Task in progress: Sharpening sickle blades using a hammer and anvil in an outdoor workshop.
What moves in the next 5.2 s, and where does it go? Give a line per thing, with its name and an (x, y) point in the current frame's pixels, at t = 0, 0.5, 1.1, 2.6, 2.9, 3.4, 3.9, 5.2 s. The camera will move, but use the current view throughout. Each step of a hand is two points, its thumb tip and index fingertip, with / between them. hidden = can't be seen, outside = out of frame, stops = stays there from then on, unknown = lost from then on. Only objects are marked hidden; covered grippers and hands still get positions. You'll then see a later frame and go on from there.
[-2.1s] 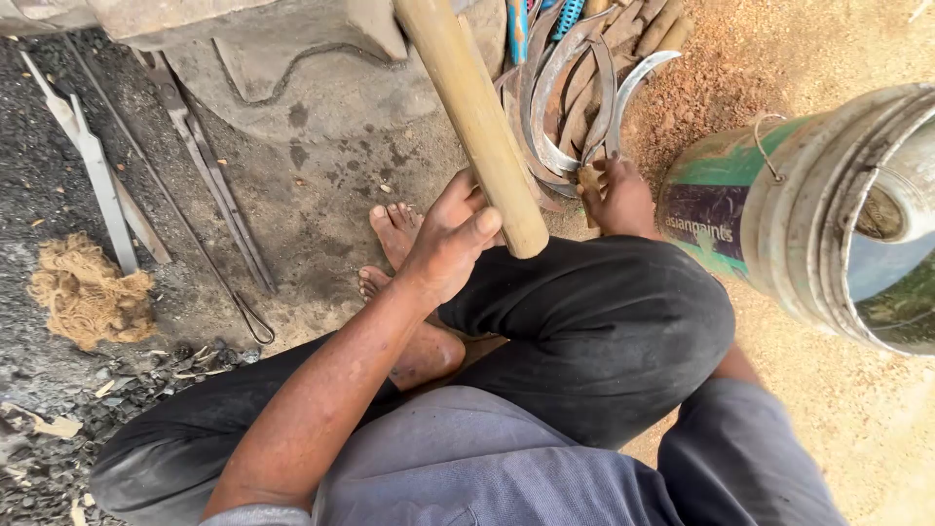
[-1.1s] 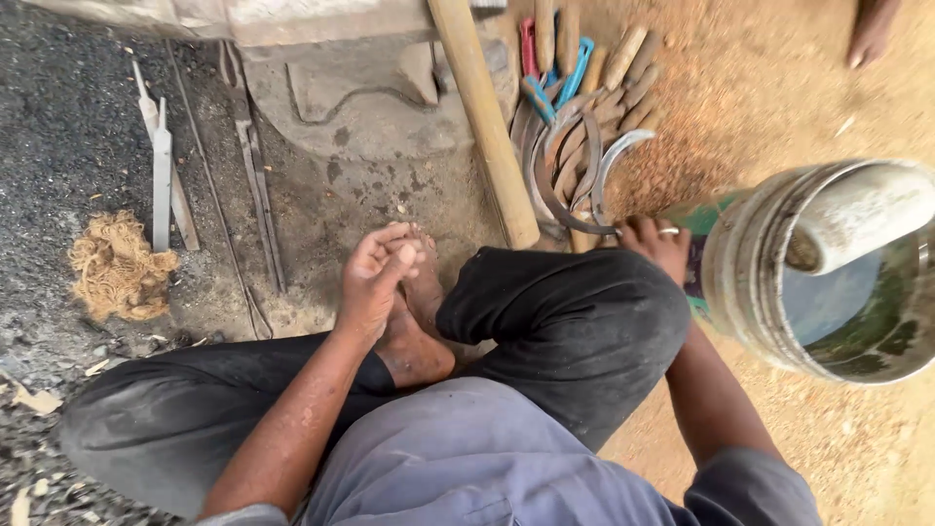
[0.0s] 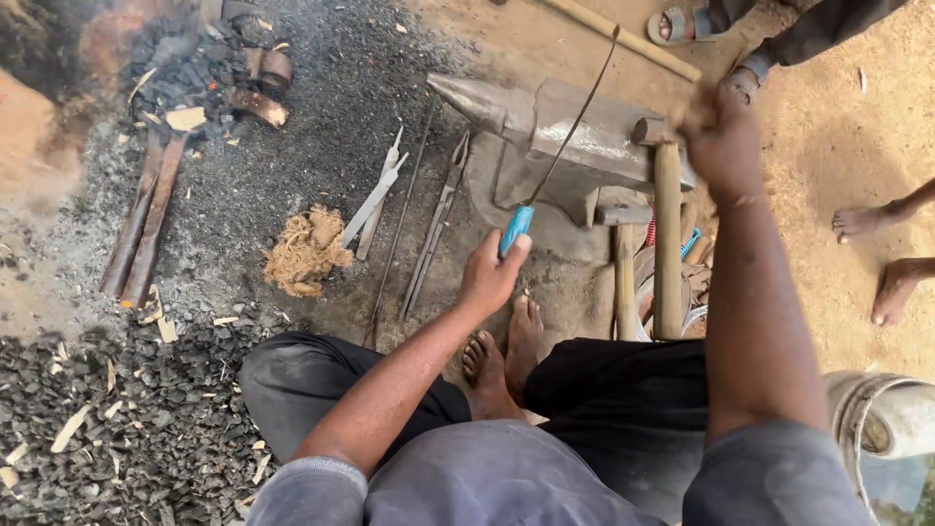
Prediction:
large wooden-handled hammer: (666, 212) (646, 198) (642, 184) (642, 190) (638, 199) (634, 147) (663, 123) (599, 139)
sickle with smooth blue handle: (562, 146) (547, 160) (560, 122) (555, 120) (560, 125) (533, 128) (538, 131) (536, 137)
left hand: (526, 241)/(512, 253) (544, 211)/(518, 187) (542, 170)/(537, 176) (540, 207)/(522, 180) (540, 210)/(524, 177) (484, 226)/(509, 184) (484, 218)/(515, 179) (492, 189)/(494, 196)
right hand: (675, 115)/(699, 86) (630, 228)/(632, 190) (635, 236)/(666, 165) (630, 240)/(659, 169) (623, 253)/(652, 184) (643, 198)/(650, 126) (651, 180)/(680, 96) (612, 210)/(621, 138)

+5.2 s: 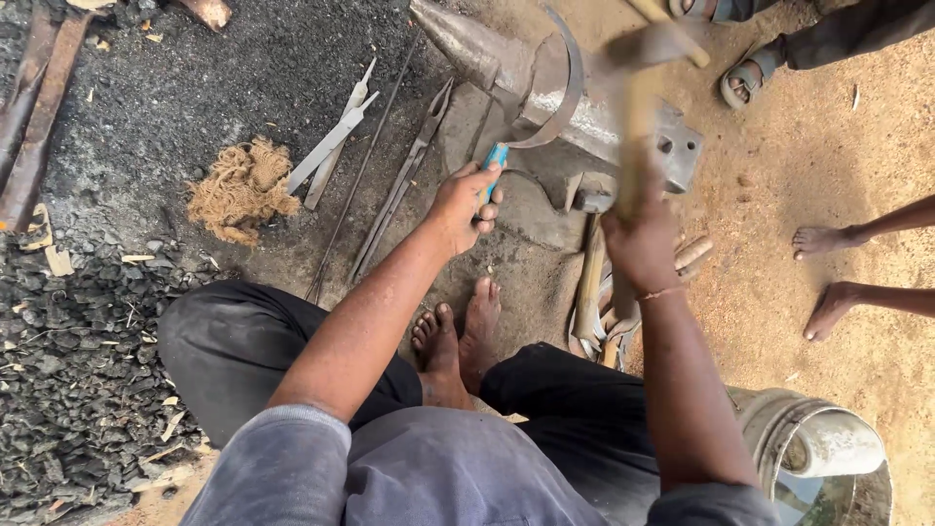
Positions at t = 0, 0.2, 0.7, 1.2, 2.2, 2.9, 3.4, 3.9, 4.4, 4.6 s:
large wooden-handled hammer: (637, 146) (719, 118) (674, 129) (646, 141) (661, 150) (662, 229) (650, 200) (650, 200) (639, 195) (699, 170)
sickle with smooth blue handle: (558, 120) (556, 128) (555, 154) (552, 171) (525, 114) (525, 138) (543, 139) (547, 126) (529, 107) (514, 105)
left hand: (496, 167)/(495, 174) (486, 180)/(493, 179) (466, 206)/(473, 205) (453, 215)/(461, 204) (474, 230)/(495, 190) (499, 235)/(491, 191) (526, 254)/(514, 207) (521, 247)/(510, 202) (506, 219)/(503, 171) (481, 221)/(491, 178)
right hand: (616, 218)/(650, 146) (669, 189)/(763, 114) (628, 208)/(685, 131) (618, 213)/(663, 129) (626, 218)/(671, 138) (634, 246)/(656, 213) unknown

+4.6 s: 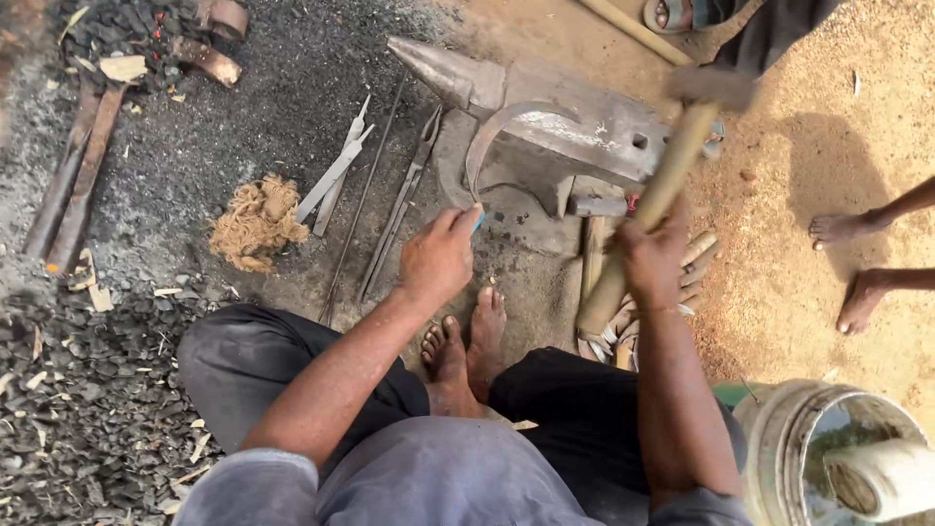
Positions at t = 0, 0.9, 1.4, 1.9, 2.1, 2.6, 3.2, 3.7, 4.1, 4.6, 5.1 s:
large wooden-handled hammer: (666, 178) (643, 119) (620, 124) (587, 141) (573, 150) (603, 154) (573, 153) (593, 117) (562, 122) (606, 226) (609, 224)
sickle with smooth blue handle: (486, 134) (481, 131) (488, 134) (494, 134) (496, 137) (521, 156) (527, 175) (532, 196) (530, 198) (508, 136) (514, 143)
left hand: (467, 245)/(473, 204) (460, 247)/(470, 206) (461, 246)/(474, 204) (463, 239)/(481, 196) (464, 237)/(483, 196) (454, 212)/(465, 206) (442, 235)/(452, 230) (442, 249)/(454, 243) (443, 250)/(455, 243) (481, 250)/(469, 215) (486, 238)/(474, 204)
right hand: (629, 221)/(676, 177) (604, 193)/(652, 105) (599, 195)/(648, 116) (582, 217)/(594, 129) (573, 213)/(599, 132) (590, 234)/(628, 156) (589, 210)/(615, 138) (581, 204)/(607, 118) (574, 194)/(593, 107) (594, 274)/(628, 212) (593, 275)/(632, 208)

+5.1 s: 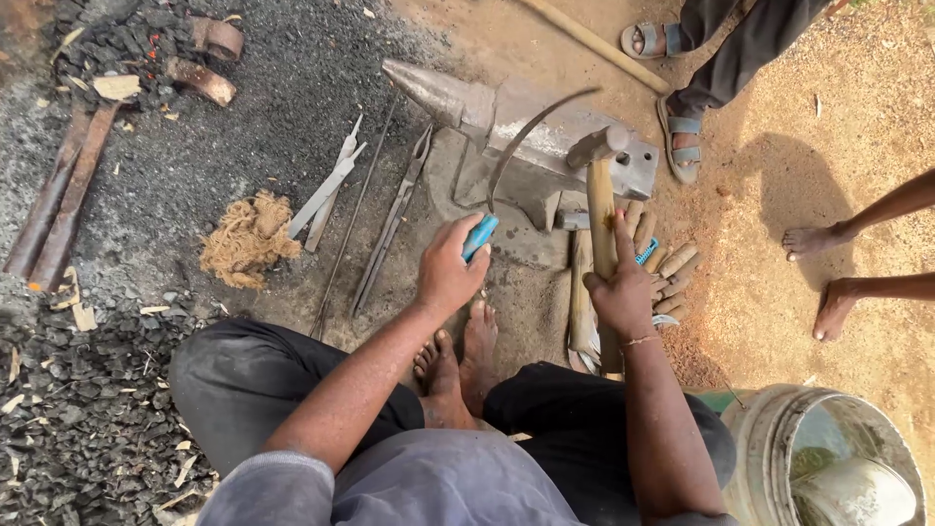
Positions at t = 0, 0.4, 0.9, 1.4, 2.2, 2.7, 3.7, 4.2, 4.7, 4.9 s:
large wooden-handled hammer: (602, 226) (641, 173) (621, 174) (804, 90) (687, 182) (570, 156) (687, 208) (752, 236) (839, 273) (722, 204)
sickle with smooth blue handle: (508, 152) (500, 153) (500, 156) (509, 149) (534, 195) (536, 213) (479, 167) (463, 167) (459, 185) (482, 162)
left hand: (484, 244)/(471, 211) (470, 259)/(479, 222) (471, 260)/(479, 226) (496, 252)/(483, 220) (478, 252)/(481, 239) (460, 257)/(469, 256) (458, 225)/(456, 211) (439, 247)/(434, 226) (473, 246)/(458, 212) (482, 251)/(471, 214)
right hand: (587, 277)/(622, 211) (610, 239)/(647, 176) (603, 235)/(642, 164) (858, 45)/(932, 24) (643, 218)/(685, 192) (561, 184)/(596, 143) (674, 230)/(690, 221) unknown

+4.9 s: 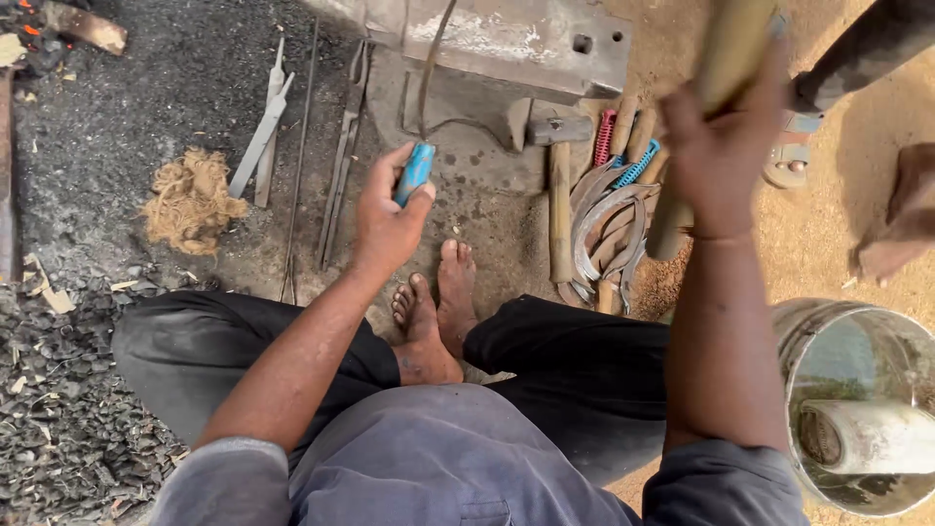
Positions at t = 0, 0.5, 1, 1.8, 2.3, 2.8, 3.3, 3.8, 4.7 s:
large wooden-handled hammer: (716, 95) (589, 96) (606, 99) (574, 153) (575, 142) (585, 123) stops
sickle with smooth blue handle: (427, 80) (455, 72) (443, 68) (439, 77) (340, 94) (236, 178) (237, 130) (224, 71) (224, 71)
brown burlap rag: (191, 202) (191, 202) (191, 202) (191, 202) (191, 202) (191, 202) (191, 202) (237, 249) (262, 230)
left hand: (426, 189)/(409, 146) (424, 203)/(435, 162) (422, 195)/(417, 153) (433, 184)/(422, 161) (334, 179)/(329, 179) (246, 191)/(220, 186) (222, 182)/(177, 172) (253, 234)/(242, 219) (271, 192)/(254, 181)
right hand: (670, 87)/(738, 37) (571, 118)/(614, 73) (575, 126)/(603, 98) (557, 162)/(558, 161) (565, 161)/(573, 150) unknown

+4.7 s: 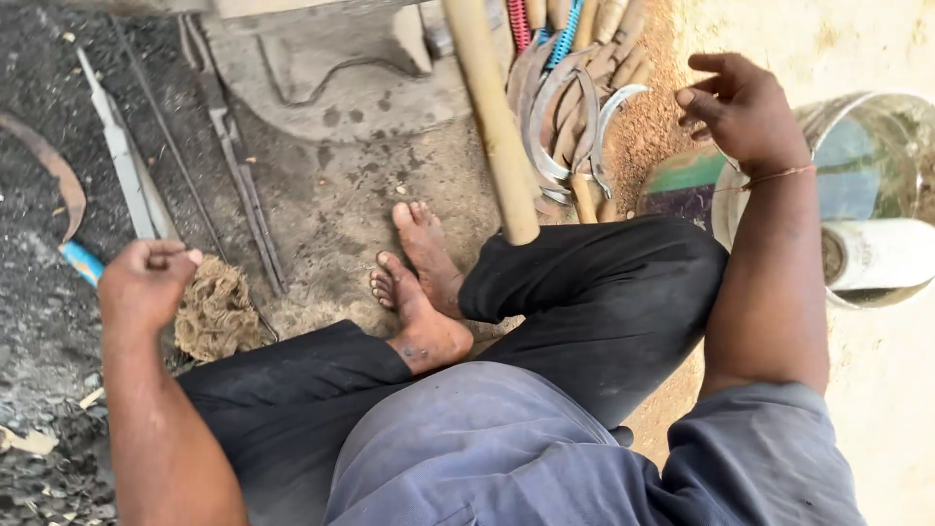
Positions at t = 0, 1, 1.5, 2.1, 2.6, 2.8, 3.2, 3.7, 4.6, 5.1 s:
large wooden-handled hammer: (489, 102) (489, 102) (489, 102) (489, 102) (489, 102) (489, 102) (489, 102) (489, 102) (474, 7) outside
sickle with light wooden handle: (589, 124) (600, 122) (620, 110) (655, 240) (658, 185) (708, 109) outside (256, 50) outside outside
left hand: (196, 257)/(175, 253) (429, 236)/(419, 220) (463, 244)/(458, 216) (437, 215)/(429, 187) (437, 213)/(426, 184) (468, 189)/(458, 157) (573, 140)/(521, 41) (303, 154)/(256, 142) outside outside
right hand: (679, 96)/(692, 61) (579, 182)/(591, 162) (602, 187)/(628, 172) (622, 309)/(630, 302) (621, 277)/(628, 272) (648, 217)/(665, 202) (589, 100)/outside (450, 121)/(479, 35) (480, 59)/outside (478, 61)/outside

